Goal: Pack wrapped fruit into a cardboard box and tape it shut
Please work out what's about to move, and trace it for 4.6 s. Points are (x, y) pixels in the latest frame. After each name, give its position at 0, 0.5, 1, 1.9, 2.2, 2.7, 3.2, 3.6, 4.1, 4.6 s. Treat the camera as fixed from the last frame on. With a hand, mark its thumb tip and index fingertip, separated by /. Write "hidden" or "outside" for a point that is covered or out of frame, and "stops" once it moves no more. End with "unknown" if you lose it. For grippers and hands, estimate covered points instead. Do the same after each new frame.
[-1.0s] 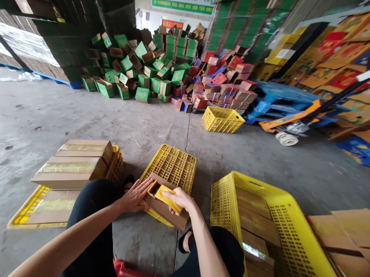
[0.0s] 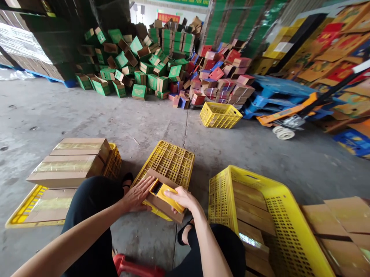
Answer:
yellow tape dispenser: (168, 195) (174, 199) (176, 202) (180, 204) (180, 203) (181, 204) (182, 204) (189, 210) (196, 214) (194, 213)
left hand: (152, 210)/(156, 182) (152, 210)/(155, 181) (160, 216)/(162, 187) (151, 199)/(151, 178) (153, 200)/(150, 178) (159, 219)/(164, 192) (157, 214)/(161, 184) (157, 213)/(160, 184) (158, 213)/(161, 185) (159, 215)/(162, 187)
right hand: (165, 193)/(169, 199) (172, 194)/(176, 203) (173, 197)/(176, 205) (178, 200)/(181, 208) (178, 199)/(181, 208) (178, 199)/(180, 208) (179, 203)/(184, 209) (188, 207)/(194, 215) (193, 210)/(197, 217) (192, 208)/(196, 217)

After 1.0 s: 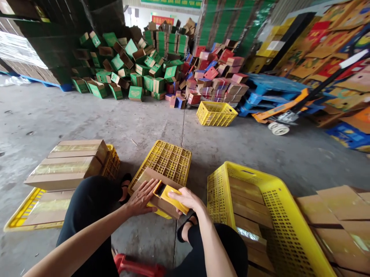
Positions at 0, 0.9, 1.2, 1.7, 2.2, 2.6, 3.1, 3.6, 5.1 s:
yellow tape dispenser: (172, 197) (177, 199) (176, 198) (177, 199) (178, 199) (185, 204) (192, 208) stops
left hand: (158, 212)/(159, 184) (149, 196)/(148, 176) (150, 197)/(147, 175) (157, 215)/(161, 189) (155, 210)/(158, 181) (155, 209)/(157, 181) (156, 209)/(158, 182) (157, 211)/(159, 184) (164, 213)/(170, 189)
right hand: (169, 192)/(173, 200) (175, 195)/(177, 203) (174, 194)/(177, 203) (175, 194)/(177, 203) (176, 198)/(181, 203) (184, 201)/(190, 208) (189, 203)/(193, 211) (188, 202)/(193, 210) (188, 206)/(195, 214)

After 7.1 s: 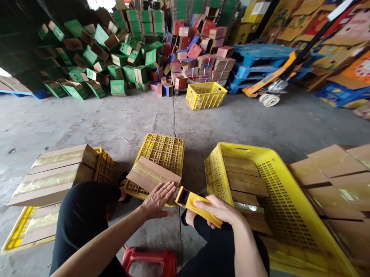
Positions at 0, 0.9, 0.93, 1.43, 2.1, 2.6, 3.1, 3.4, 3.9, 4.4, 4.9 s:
brown cardboard box: (153, 178) (153, 181) (153, 181) (152, 180) (153, 179) (155, 181) (152, 184) (149, 187) (137, 187) (141, 189) (141, 189)
yellow tape dispenser: (198, 205) (198, 207) (198, 207) (198, 207) (195, 201) (194, 200) (193, 198) (168, 185) (157, 171) (160, 176) (160, 175)
left hand: (173, 216)/(175, 187) (175, 213)/(173, 186) (176, 210)/(172, 184) (173, 196)/(166, 179) (174, 201)/(168, 178) (136, 168)/(136, 170) unknown
right hand: (193, 201)/(198, 209) (195, 201)/(200, 208) (195, 201)/(200, 208) (196, 203)/(200, 212) (190, 196)/(198, 203) (188, 196)/(197, 204) (189, 194)/(201, 197) (164, 178)/(172, 188) (152, 164)/(160, 174) (155, 170)/(162, 180) (155, 168)/(159, 179)

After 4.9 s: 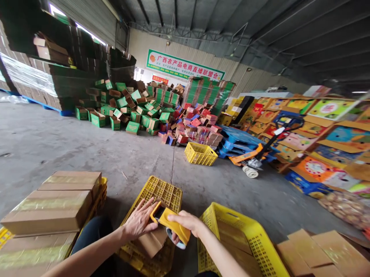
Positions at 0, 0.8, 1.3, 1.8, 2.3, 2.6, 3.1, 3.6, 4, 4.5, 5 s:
brown cardboard box: (150, 235) (153, 220) (153, 224) (157, 223) (156, 222) (158, 225) (158, 222) stops
yellow tape dispenser: (171, 222) (176, 228) (181, 235) (181, 237) (185, 240) (186, 245) (193, 249) (193, 252) (195, 255) (202, 265) (206, 272)
left hand: (158, 226)/(161, 202) (154, 225)/(158, 204) (152, 247)/(162, 210) (155, 251)/(165, 215) (153, 253)/(165, 217) (160, 261)/(172, 221) (161, 255)/(171, 220) (164, 268)/(177, 228) (163, 264)/(176, 227) (166, 271)/(180, 233) (167, 270)/(181, 235)
right hand: (167, 214)/(169, 226) (172, 220)/(178, 230) (177, 225)/(184, 235) (177, 227)/(183, 237) (182, 231)/(188, 241) (183, 233)/(189, 243) (187, 236)/(193, 247) (191, 240)/(196, 251) (194, 244)/(199, 256) (200, 252)/(206, 264) (205, 258)/(210, 272)

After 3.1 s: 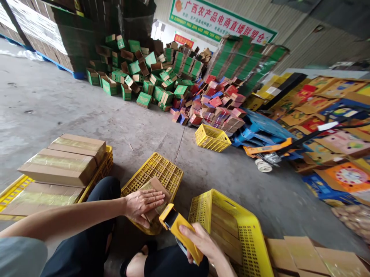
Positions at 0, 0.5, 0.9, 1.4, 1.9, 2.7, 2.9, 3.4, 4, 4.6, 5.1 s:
brown cardboard box: (151, 199) (151, 200) (151, 198) (151, 201) (150, 199) (149, 202) (149, 201) (150, 214) (143, 208) stops
yellow tape dispenser: (181, 232) (180, 235) (182, 238) (187, 247) (189, 254) (171, 233) (172, 233) (173, 232) (163, 221) (156, 213) (157, 214)
left hand: (149, 229)/(165, 201) (150, 240)/(169, 210) (150, 236)/(168, 208) (151, 242)/(171, 215) (152, 242)/(171, 217) (150, 187)/(151, 182) (149, 184)/(149, 185) (136, 188)/(142, 197) (135, 211)/(141, 192) (134, 219)/(141, 192) (139, 230)/(147, 200)
right hand: (177, 221)/(182, 229) (180, 225)/(185, 233) (183, 229)/(186, 238) (187, 237)/(192, 247) (191, 244)/(194, 253) (169, 223)/(171, 235) unknown

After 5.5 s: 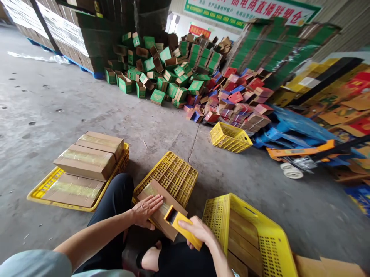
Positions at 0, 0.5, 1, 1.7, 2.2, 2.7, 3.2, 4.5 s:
brown cardboard box: (162, 209) (160, 210) (159, 209) (159, 209) (157, 209) stops
yellow tape dispenser: (183, 227) (183, 230) (191, 240) (191, 243) (203, 259) (203, 257) (203, 256) (188, 242)
left hand: (155, 230)/(163, 201) (157, 239)/(168, 209) (158, 239)/(169, 210) (166, 252)/(176, 218) (163, 249)/(175, 219) (155, 240)/(171, 218) (159, 250)/(175, 223) (160, 252)/(175, 226)
right hand: (177, 218)/(181, 229) (181, 222)/(184, 234) (185, 230)/(190, 243) (186, 233)/(192, 250) (202, 250)/(207, 267) (201, 245)/(204, 259) (202, 245)/(206, 258) (181, 231)/(186, 246)

